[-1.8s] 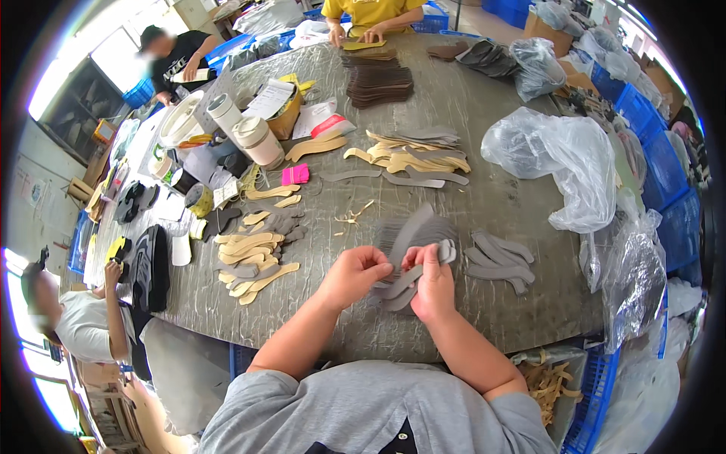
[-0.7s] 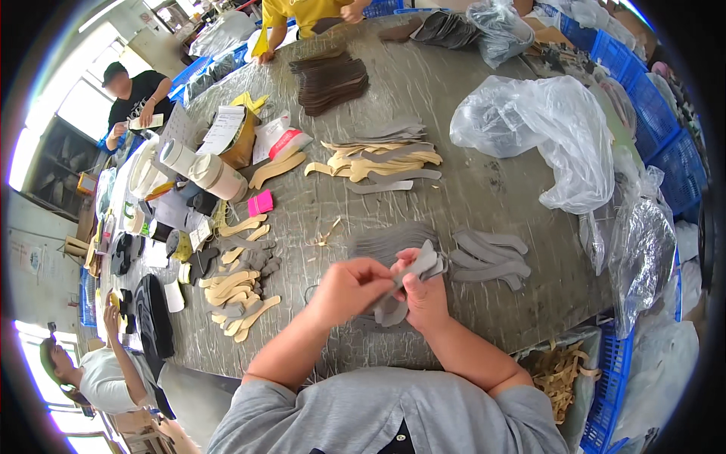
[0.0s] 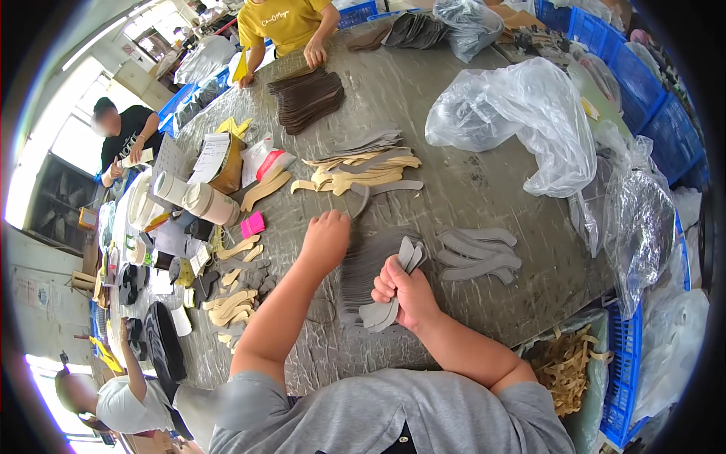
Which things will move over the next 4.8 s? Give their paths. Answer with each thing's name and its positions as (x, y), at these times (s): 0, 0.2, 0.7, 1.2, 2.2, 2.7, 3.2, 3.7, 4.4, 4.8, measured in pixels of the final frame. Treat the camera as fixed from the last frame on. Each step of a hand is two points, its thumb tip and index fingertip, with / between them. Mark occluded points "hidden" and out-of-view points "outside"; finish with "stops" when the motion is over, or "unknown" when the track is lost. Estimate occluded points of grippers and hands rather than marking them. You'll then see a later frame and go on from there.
bunch of grey curved strips: (394, 284) (396, 283) (397, 279) (405, 276) (410, 268) (390, 283) (389, 284) (385, 303) (382, 334) (381, 337)
grey curved strip: (362, 204) (383, 237) hidden hidden hidden hidden hidden hidden hidden hidden
grey curved strip: (391, 186) (391, 186) (387, 186) (401, 272) hidden hidden hidden hidden hidden hidden
handful of grey and tan strips: (370, 142) (370, 142) (370, 142) (370, 142) (370, 142) (370, 140) (363, 123) (348, 253) (335, 285) (302, 236)
left hand: (340, 233)/(344, 224) (360, 268)/(365, 258) (366, 201)/(366, 195) (382, 294)/(385, 288) (384, 273)/(395, 265) (355, 150)/(349, 139) (349, 141)/(339, 132) (323, 269)/(315, 253) (317, 297)/(311, 287) (300, 250)/(292, 238)
right hand: (392, 255)/(393, 275) (399, 253)/(391, 263) (402, 250)/(398, 270) (406, 251)/(399, 260) (415, 246)/(398, 250) (388, 262)/(384, 274) (386, 264)/(380, 273) (374, 269)/(368, 281) (368, 315)/(366, 322) (370, 332)/(367, 326)

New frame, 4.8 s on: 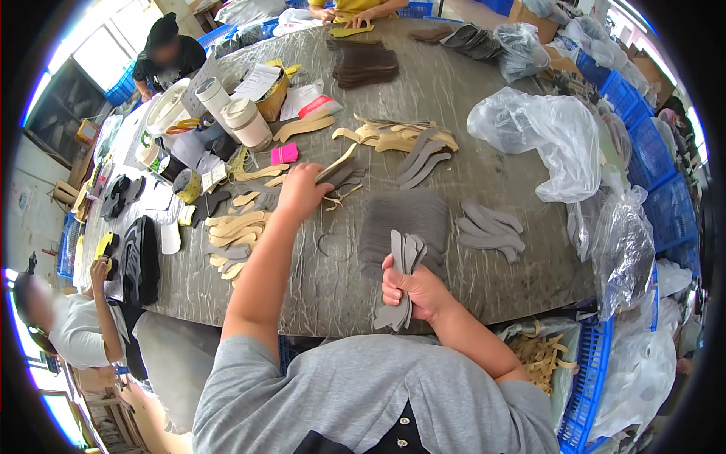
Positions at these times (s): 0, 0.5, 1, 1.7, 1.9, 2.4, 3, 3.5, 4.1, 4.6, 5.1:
bunch of grey curved strips: (400, 279) (393, 295) (378, 306) (377, 304) (375, 304) (378, 301) (387, 306) (387, 309) stops
left hand: (330, 187)/(325, 174) (381, 272)/(383, 261) (367, 315)/(375, 295) (364, 311)/(368, 297) (368, 315)/(369, 302) (357, 326)/(357, 322) (371, 309)/(374, 303) (368, 317)/(385, 297) (383, 316)/(395, 299) (376, 296)/(384, 288) (377, 318)/(389, 295)
right hand: (393, 270)/(388, 267) (377, 291)/(378, 289) (379, 317)/(374, 298) (387, 311)/(386, 295) (390, 313)/(388, 296) (407, 309)/(396, 292) (401, 317)/(393, 292) (402, 322)/(396, 294) (399, 318)/(399, 294) (399, 321)/(396, 304) (400, 315)/(397, 302)

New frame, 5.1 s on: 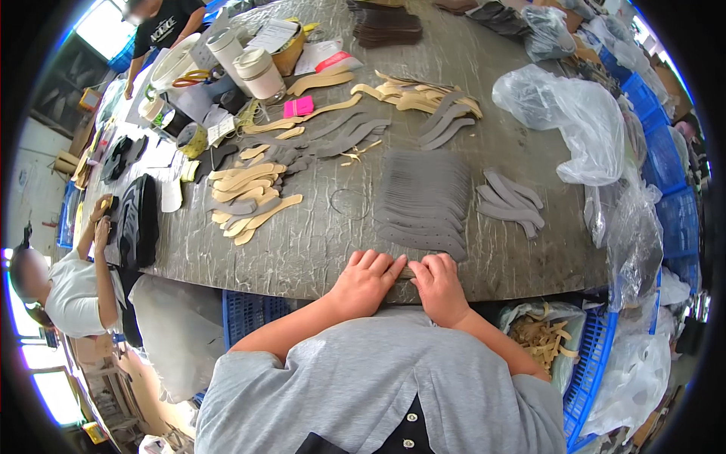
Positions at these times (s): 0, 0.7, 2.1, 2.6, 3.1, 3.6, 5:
bunch of grey curved strips: (405, 275) (418, 247) (386, 257) (380, 278) (378, 285) (381, 281) hidden
left hand: (389, 283)/(403, 260) (251, 110)/(246, 105) (391, 264)/(404, 216) (376, 267)/(413, 221) (383, 259)/(421, 225) (407, 286)/(415, 219) (408, 248)/(414, 243)
right hand: (413, 281)/(411, 267) (436, 264)/(439, 249) (393, 257)/(396, 248) (399, 258)/(397, 256) (399, 263)/(398, 264) (395, 265)/(401, 262) (435, 240)/(440, 242)

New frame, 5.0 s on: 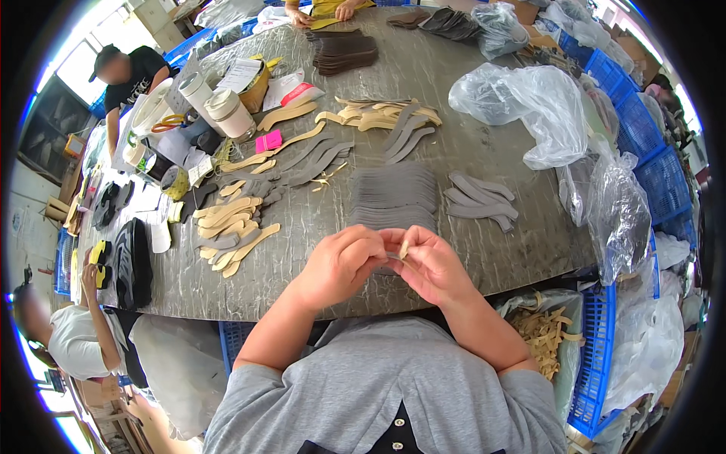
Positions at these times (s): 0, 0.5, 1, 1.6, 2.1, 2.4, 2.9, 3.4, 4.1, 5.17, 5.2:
bunch of grey curved strips: hidden (296, 261) (297, 268) (297, 276) hidden hidden hidden hidden (315, 286) (341, 287) (342, 285)
grey adhesive strip: (383, 257) (370, 252) (384, 260) (376, 269) (410, 276) (404, 274) (404, 267) (402, 267) (396, 269) (402, 262) (402, 262)
tan backing paper strip: (404, 250) (423, 258) (456, 261) hidden hidden hidden hidden hidden hidden hidden hidden
left hand: (380, 258)/(383, 251) (332, 260)/(338, 257) (332, 268)/(339, 263) (333, 268)/(337, 266) (360, 280)/(360, 273) (361, 272)/(359, 269) (365, 262)/(361, 259) (364, 262)/(360, 260) (368, 263)/(363, 262) (369, 269)/(366, 245) (376, 276)/(370, 240)
right hand: (405, 247)/(409, 248) (460, 243)/(467, 243) (506, 246)/(510, 247) (538, 280)/(541, 279) (457, 283)/(464, 276) (440, 278)/(444, 273) (440, 272)/(443, 265) (439, 271)/(444, 265) (402, 309)/(409, 270) (477, 199)/(473, 190) (465, 209)/(461, 200)

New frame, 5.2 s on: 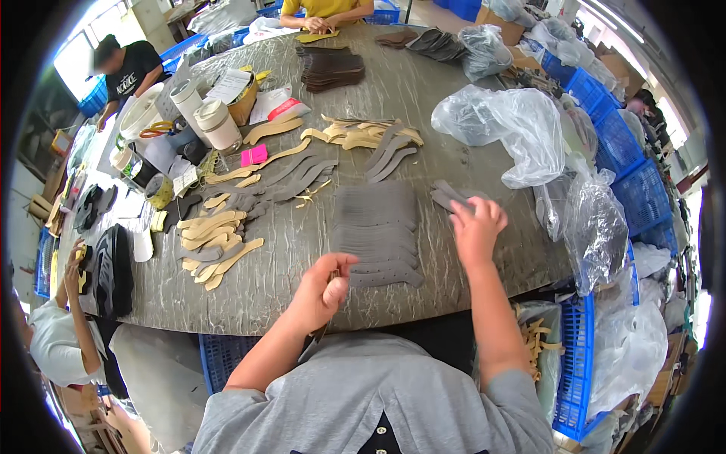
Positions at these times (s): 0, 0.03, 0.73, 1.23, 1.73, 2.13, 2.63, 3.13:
bunch of grey curved strips: (327, 301) (328, 299) (341, 312) (351, 320) hidden hidden hidden hidden
grey adhesive strip: hidden hidden hidden (370, 303) (386, 263) (388, 286) (383, 280) (383, 278)
left hand: (354, 284)/(351, 261) (362, 291)/(355, 256) (405, 325)/(395, 253) (383, 273)/(387, 257) (354, 270)/(349, 264) (344, 282)/(338, 281) (346, 280)/(339, 279) (349, 277)/(342, 274)
right hand: (458, 217)/(454, 209) (446, 227)/(443, 219) (382, 294)/(379, 290) (389, 283)/(389, 286) (484, 244)/(486, 251) (423, 299)/(427, 287) (416, 282)/(421, 278) (417, 276)/(423, 273)

